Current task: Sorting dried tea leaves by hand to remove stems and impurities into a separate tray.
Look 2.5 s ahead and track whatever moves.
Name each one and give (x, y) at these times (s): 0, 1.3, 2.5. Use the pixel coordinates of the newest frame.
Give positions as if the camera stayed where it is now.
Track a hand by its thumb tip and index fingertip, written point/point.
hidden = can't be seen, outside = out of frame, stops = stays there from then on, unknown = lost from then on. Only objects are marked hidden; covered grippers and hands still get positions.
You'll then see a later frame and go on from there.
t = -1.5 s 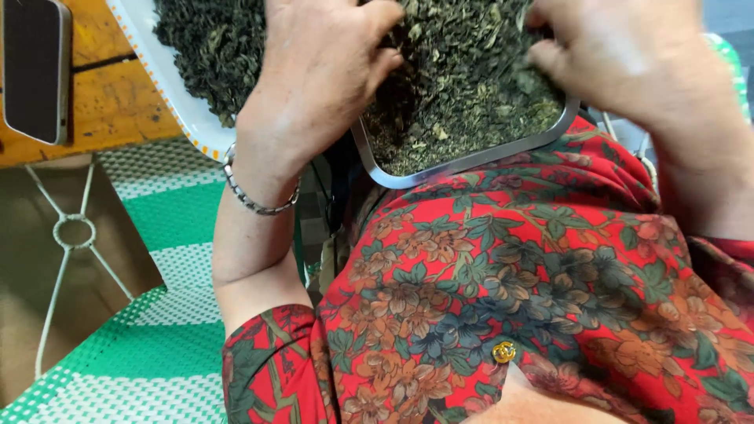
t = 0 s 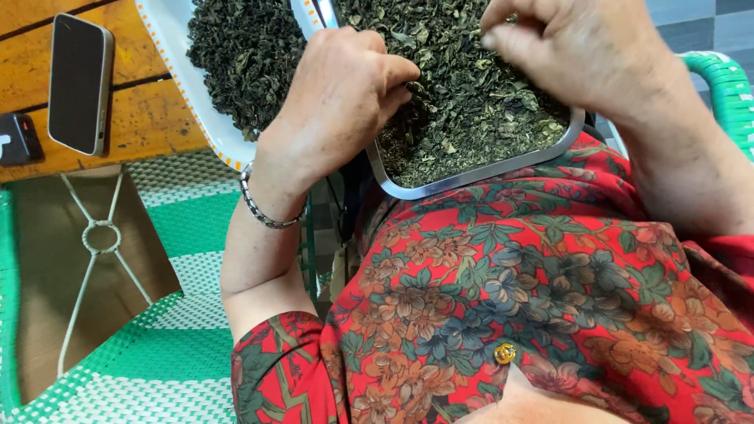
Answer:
left hand: (404, 94)/(387, 93) (434, 83)/(421, 82) (378, 87)/(368, 82)
right hand: (493, 41)/(485, 39) (494, 14)/(506, 42) (492, 97)/(488, 93)

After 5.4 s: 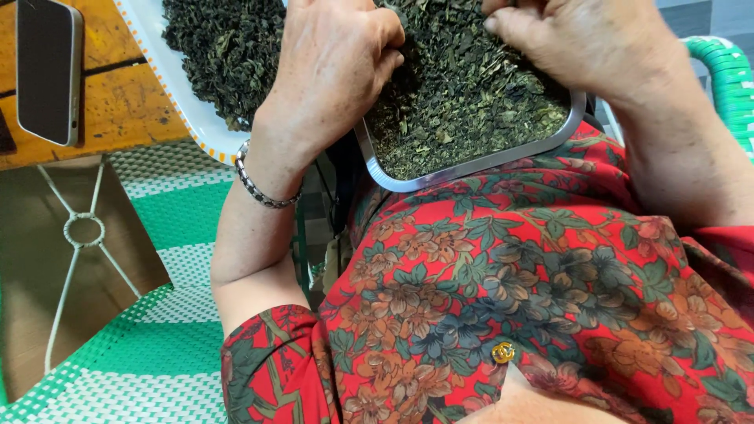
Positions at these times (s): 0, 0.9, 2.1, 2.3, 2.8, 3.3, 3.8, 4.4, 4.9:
rectangular metal tray of tea leaves: (454, 53) (454, 53) (454, 53) (454, 53) (454, 53) outside outside outside (436, 5)
left hand: (398, 58)/(384, 52) (398, 54)/(392, 41) (471, 21)/(456, 19) (466, 17)/(452, 22) (460, 27)/(451, 28) (439, 23)/(425, 32) (425, 20)/(419, 37) (408, 61)/(409, 57) (399, 60)/(392, 48)
right hand: (496, 26)/(498, 23) (468, 26)/(467, 14) (507, 1)/outside outside outside outside (548, 5)/(572, 31) outside/(566, 22) outside

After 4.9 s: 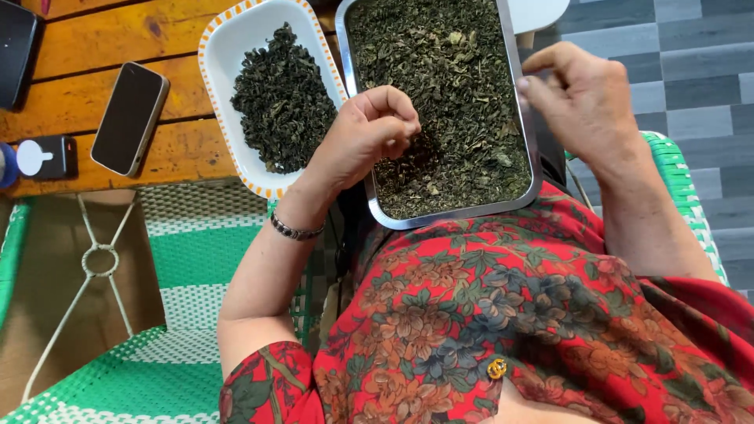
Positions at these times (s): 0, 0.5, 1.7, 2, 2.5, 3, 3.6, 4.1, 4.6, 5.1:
left hand: (411, 131)/(407, 123) (427, 127)/(427, 112) (424, 142)/(425, 133) (427, 140)/(427, 132) (427, 146)/(427, 139) (410, 132)/(406, 120) (416, 139)/(410, 129) (415, 143)/(414, 133) (418, 138)/(406, 136) (405, 116)/(394, 120)
right hand: (525, 81)/(526, 74) (437, 132)/(438, 116) (453, 134)/(461, 119) (447, 115)/(452, 120) (473, 104)/(468, 95) (481, 81)/(472, 81) (449, 117)/(461, 99) (444, 122)/(453, 119) (440, 118)/(465, 118) (467, 58)/(455, 99)

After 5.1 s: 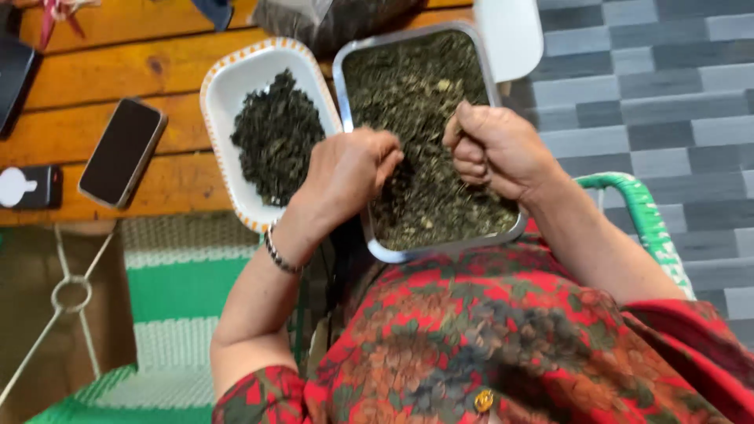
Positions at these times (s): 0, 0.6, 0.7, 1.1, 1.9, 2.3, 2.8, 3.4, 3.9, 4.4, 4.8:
left hand: (400, 155)/(389, 158) (394, 156)/(386, 152) (391, 161)/(383, 154) (391, 167)/(378, 164) (389, 169)/(376, 166) (387, 163)/(375, 156) (386, 160)/(369, 159) (398, 176)/(392, 164) (385, 170)/(370, 164) (381, 176)/(359, 163) (382, 171)/(377, 169)
right hand: (459, 104)/(448, 141) (465, 108)/(462, 138) (453, 131)/(452, 128) (414, 156)/(408, 121) (435, 137)/(432, 111) (460, 153)/(458, 134) (444, 120)/(432, 114) (395, 106)/(390, 84) (424, 119)/(420, 122) (453, 145)/(455, 120) (456, 163)/(457, 147)

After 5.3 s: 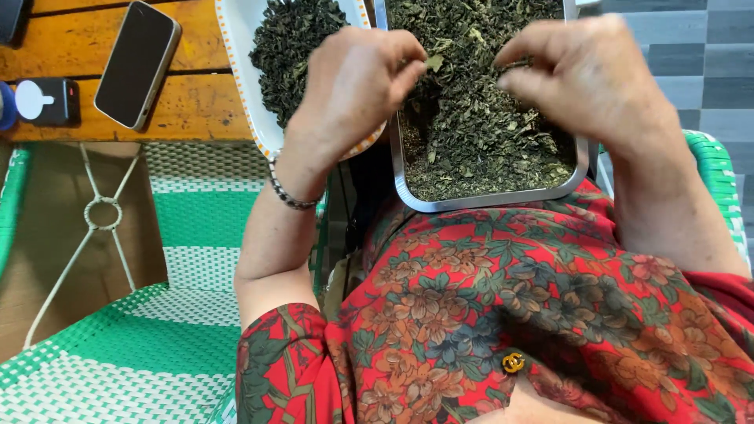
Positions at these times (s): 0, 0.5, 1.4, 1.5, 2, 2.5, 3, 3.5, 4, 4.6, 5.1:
small bunch of dried tea leaves: hidden hidden hidden hidden hidden (516, 66) (528, 49) hidden hidden hidden hidden
left hand: (423, 66)/(419, 62) (406, 78)/(400, 71) (426, 95)/(412, 90) (426, 95)/(410, 91) (429, 94)/(414, 90) (425, 92)/(417, 83) (394, 59)/(385, 46) (250, 5)/outside (338, 51)/(322, 39) (486, 105)/(481, 82) (447, 100)/(442, 86)
right hand: (502, 80)/(500, 62) (477, 110)/(467, 88) (463, 75)/(464, 54) (464, 77)/(467, 66) (478, 46)/(476, 57) outside/(479, 26) outside/(540, 4) outside (467, 17)/outside (524, 110)/(511, 92) (508, 39)/(493, 28)

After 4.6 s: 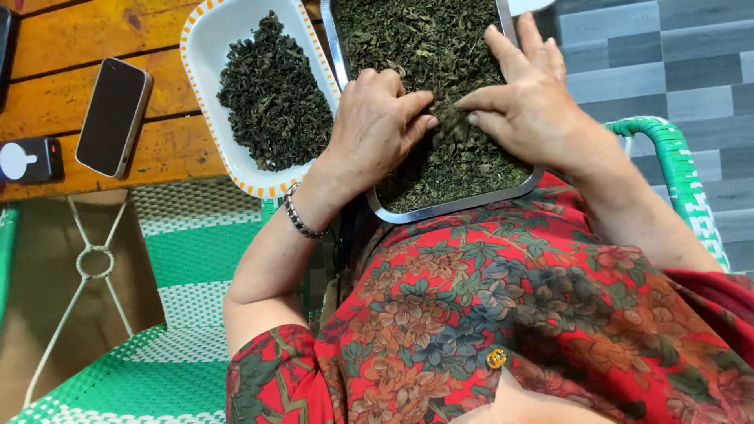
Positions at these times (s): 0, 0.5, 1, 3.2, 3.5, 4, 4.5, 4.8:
left hand: (435, 120)/(427, 99) (400, 119)/(394, 106) (381, 103)/(366, 104) (394, 108)/(376, 96) (396, 108)/(380, 96) (395, 108)/(382, 92) (395, 111)/(379, 97) (397, 110)/(378, 98)
right hand: (473, 119)/(458, 105) (448, 57)/(435, 49) (434, 25)/(414, 23) (470, 49)/(468, 39) (459, 76)/(441, 55) (455, 74)/(449, 65) (456, 80)/(454, 71) (487, 44)/(478, 40)

